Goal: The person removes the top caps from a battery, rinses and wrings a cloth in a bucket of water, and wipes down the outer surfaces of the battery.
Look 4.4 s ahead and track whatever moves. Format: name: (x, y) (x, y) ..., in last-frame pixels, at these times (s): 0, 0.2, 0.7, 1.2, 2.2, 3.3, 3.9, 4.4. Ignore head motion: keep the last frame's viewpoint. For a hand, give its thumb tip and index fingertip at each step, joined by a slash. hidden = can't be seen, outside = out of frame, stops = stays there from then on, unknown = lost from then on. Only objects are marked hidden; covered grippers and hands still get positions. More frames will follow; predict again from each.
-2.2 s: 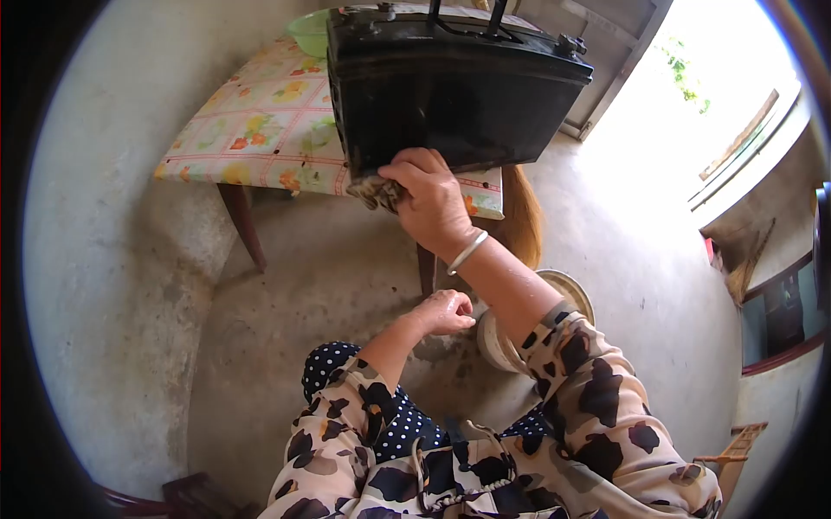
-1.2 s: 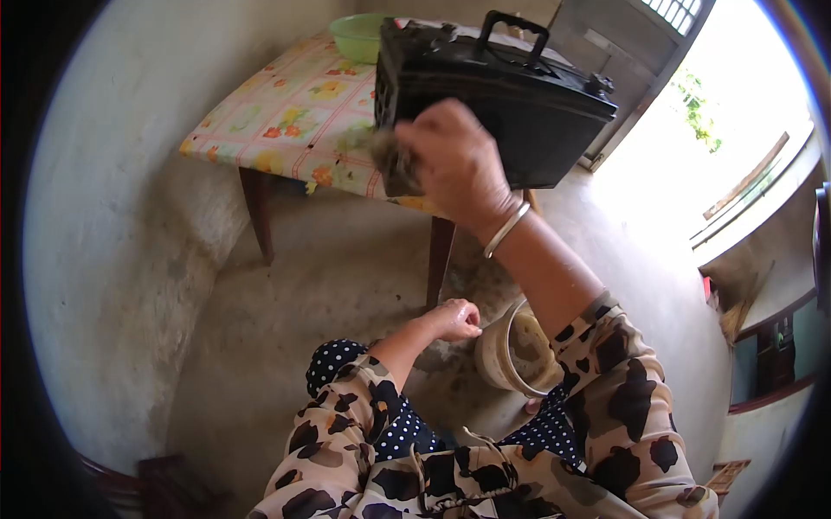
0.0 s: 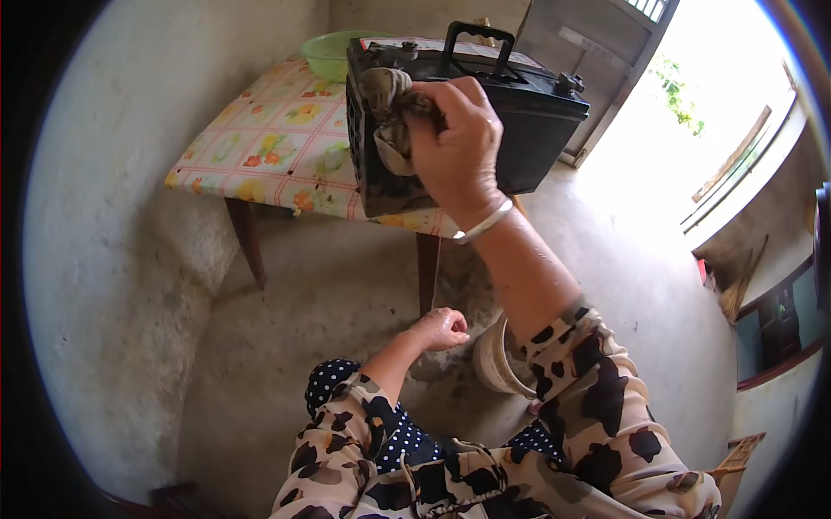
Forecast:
patterned cleaning cloth: (391, 114) (512, 115) (312, 165) (395, 193) (361, 98) (387, 140) (409, 150) (392, 142)
left hand: (468, 339)/(462, 329) (467, 340)/(460, 330) (464, 335)/(461, 327) (459, 326)/(455, 317) (352, 67)/(344, 79) (374, 131)/(377, 112) (383, 135)/(401, 120) (381, 132)/(396, 120)
right hand: (431, 114)/(429, 92) (504, 114)/(512, 101) (358, 156)/(334, 140) (424, 178)/(409, 160) (532, 365)/(527, 357) (522, 386)/(517, 382) stops

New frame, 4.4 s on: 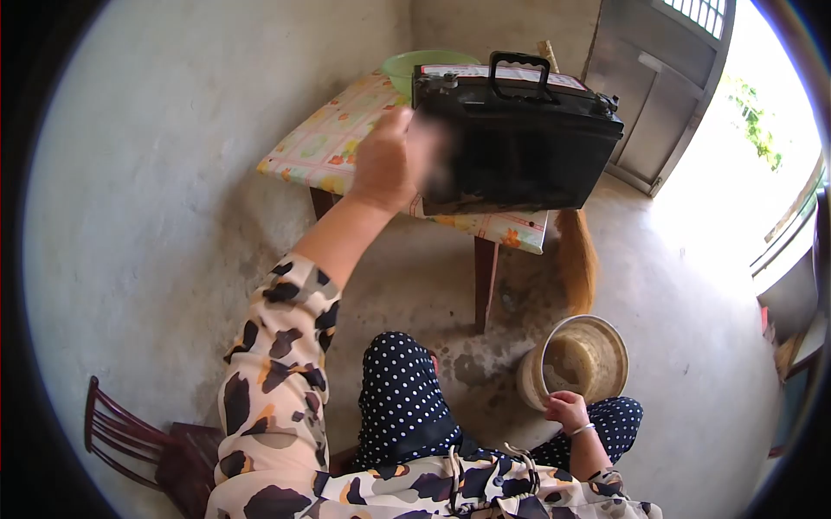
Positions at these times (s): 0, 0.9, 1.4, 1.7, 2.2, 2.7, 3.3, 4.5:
patterned cleaning cloth: (438, 153) (452, 137) (525, 136) (559, 153) (609, 151) (651, 152) (622, 152) (599, 167)
left hand: (429, 145)/(441, 136) (441, 125)/(449, 114) (516, 125)/(513, 125) (560, 132)/(558, 130) (620, 161)/(617, 161) (654, 143)/(654, 136) (624, 137)/(622, 137) (602, 155)/(606, 154)

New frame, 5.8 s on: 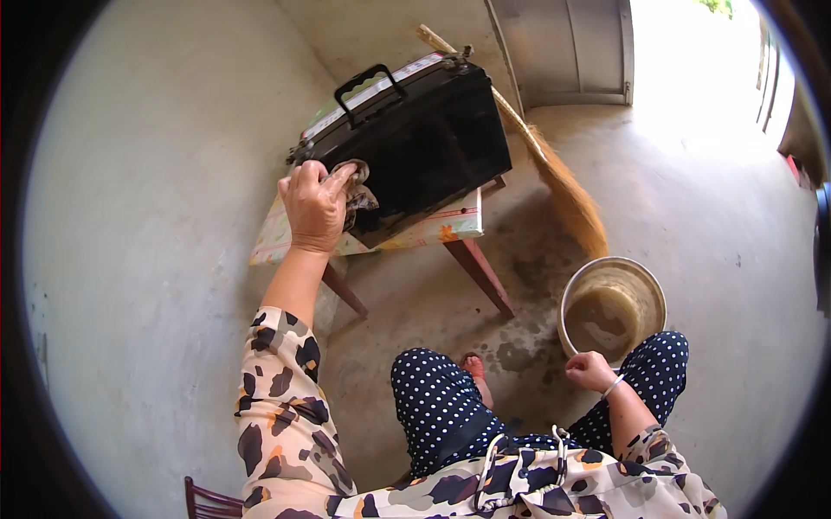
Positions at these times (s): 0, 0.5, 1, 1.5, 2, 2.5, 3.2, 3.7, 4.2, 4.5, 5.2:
patterned cleaning cloth: (356, 188) (403, 168) (392, 164) (346, 194) (448, 280) (468, 290) (381, 136) (398, 179) (388, 190) (397, 184) (418, 179)
left hand: (345, 183)/(353, 170) (399, 142)/(381, 137) (386, 139)/(374, 137) (335, 172)/(323, 174) (416, 245)/(420, 251) (425, 275)/(432, 276) (462, 296)/(469, 301) (475, 299)/(479, 301) (481, 304)/(481, 304) (482, 305)/(483, 307) (358, 358)/(351, 349)
right hand: (569, 374)/(568, 370) (567, 376)/(568, 372) (568, 376)/(568, 371) (568, 376)/(567, 372) (467, 308)/(465, 283) (484, 258)/(484, 254) (374, 161)/(374, 156) (386, 151)/(378, 140) (362, 158)/(353, 149) (374, 147)/(366, 142) (404, 126)/(395, 122)

